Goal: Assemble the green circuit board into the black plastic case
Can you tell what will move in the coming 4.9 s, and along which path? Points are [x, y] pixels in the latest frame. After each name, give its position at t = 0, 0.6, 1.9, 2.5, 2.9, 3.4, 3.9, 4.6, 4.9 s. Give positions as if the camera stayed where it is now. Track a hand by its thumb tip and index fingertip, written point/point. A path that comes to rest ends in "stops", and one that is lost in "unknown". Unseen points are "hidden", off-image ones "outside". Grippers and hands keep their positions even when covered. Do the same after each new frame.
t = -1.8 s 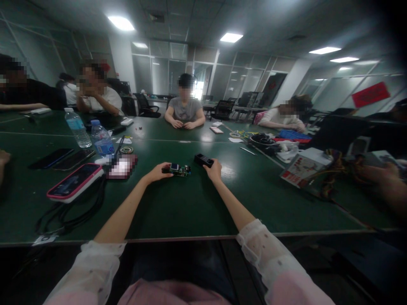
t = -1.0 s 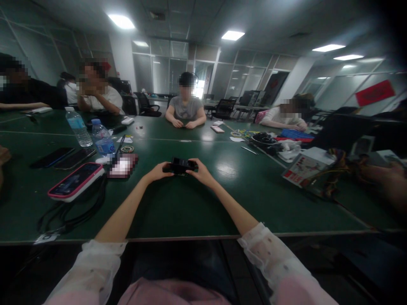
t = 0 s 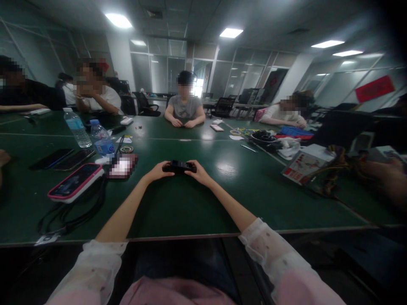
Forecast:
black plastic case: [180, 166] [180, 167] [207, 155] [206, 159] [202, 158] [185, 162] [180, 166] stops
right hand: [186, 172]/[187, 163] [186, 174]/[187, 163] [208, 161]/[214, 154] [206, 158]/[218, 151] [202, 163]/[206, 156] [190, 168]/[187, 158] [188, 173]/[185, 162] stops

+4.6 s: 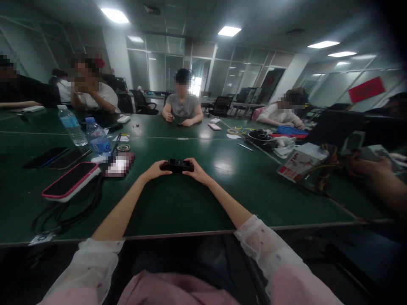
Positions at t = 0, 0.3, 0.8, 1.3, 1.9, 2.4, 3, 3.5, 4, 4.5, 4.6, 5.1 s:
black plastic case: [177, 165] [177, 165] [177, 165] [178, 164] [182, 160] [199, 154] [200, 157] [200, 157] [183, 160] [181, 162] stops
right hand: [184, 172]/[185, 161] [184, 173]/[185, 161] [184, 172]/[185, 161] [184, 171]/[186, 160] [186, 167]/[189, 156] [199, 159]/[206, 152] [203, 158]/[212, 150] [201, 162]/[206, 154] [186, 166]/[188, 155] [184, 169]/[186, 158] stops

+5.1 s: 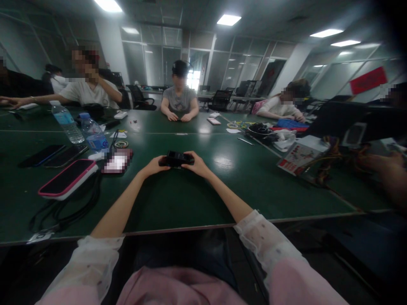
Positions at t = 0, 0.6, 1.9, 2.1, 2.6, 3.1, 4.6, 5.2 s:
black plastic case: [179, 158] [177, 161] [176, 160] [177, 160] [177, 160] [177, 160] [182, 155] [195, 151]
right hand: [183, 166]/[184, 154] [183, 169]/[184, 158] [183, 168]/[184, 157] [183, 168]/[184, 157] [183, 167]/[184, 157] [183, 167]/[184, 157] [186, 160]/[188, 151] [197, 156]/[202, 148]

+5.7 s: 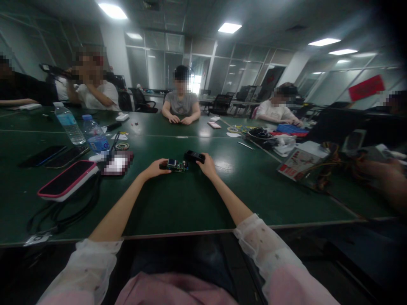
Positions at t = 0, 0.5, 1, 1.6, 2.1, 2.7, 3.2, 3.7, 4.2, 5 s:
black plastic case: [195, 158] [194, 157] [191, 152] [178, 163] [177, 163] [177, 163] [182, 158] [196, 156] [196, 158] [181, 161]
right hand: [197, 162]/[201, 153] [197, 162]/[200, 153] [193, 158]/[197, 150] [184, 169]/[185, 158] [183, 171]/[185, 161] [183, 169]/[185, 158] [186, 164]/[189, 154] [198, 160]/[203, 153] [198, 162]/[203, 153] [184, 167]/[185, 156]

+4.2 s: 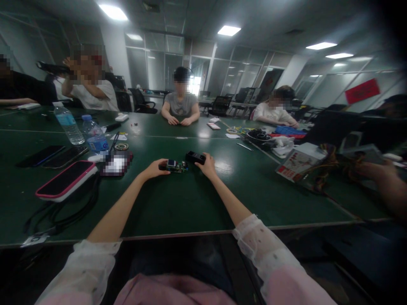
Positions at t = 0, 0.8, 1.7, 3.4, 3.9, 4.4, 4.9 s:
black plastic case: [195, 158] [180, 161] [176, 163] [176, 166] [177, 166] [177, 167] [178, 164]
right hand: [197, 163]/[203, 154] [184, 168]/[185, 157] [182, 170]/[183, 160] stops

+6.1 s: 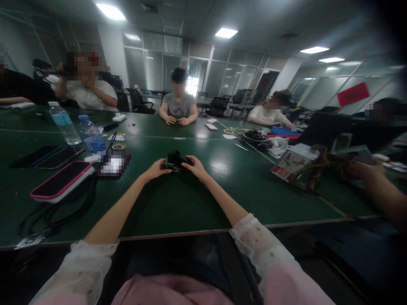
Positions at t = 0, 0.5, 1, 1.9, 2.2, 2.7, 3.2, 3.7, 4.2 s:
black plastic case: [180, 158] [193, 155] [192, 160] [178, 163] [175, 164] stops
right hand: [183, 164]/[185, 157] [195, 159]/[200, 153] [193, 163]/[197, 156] [180, 169]/[182, 159] stops

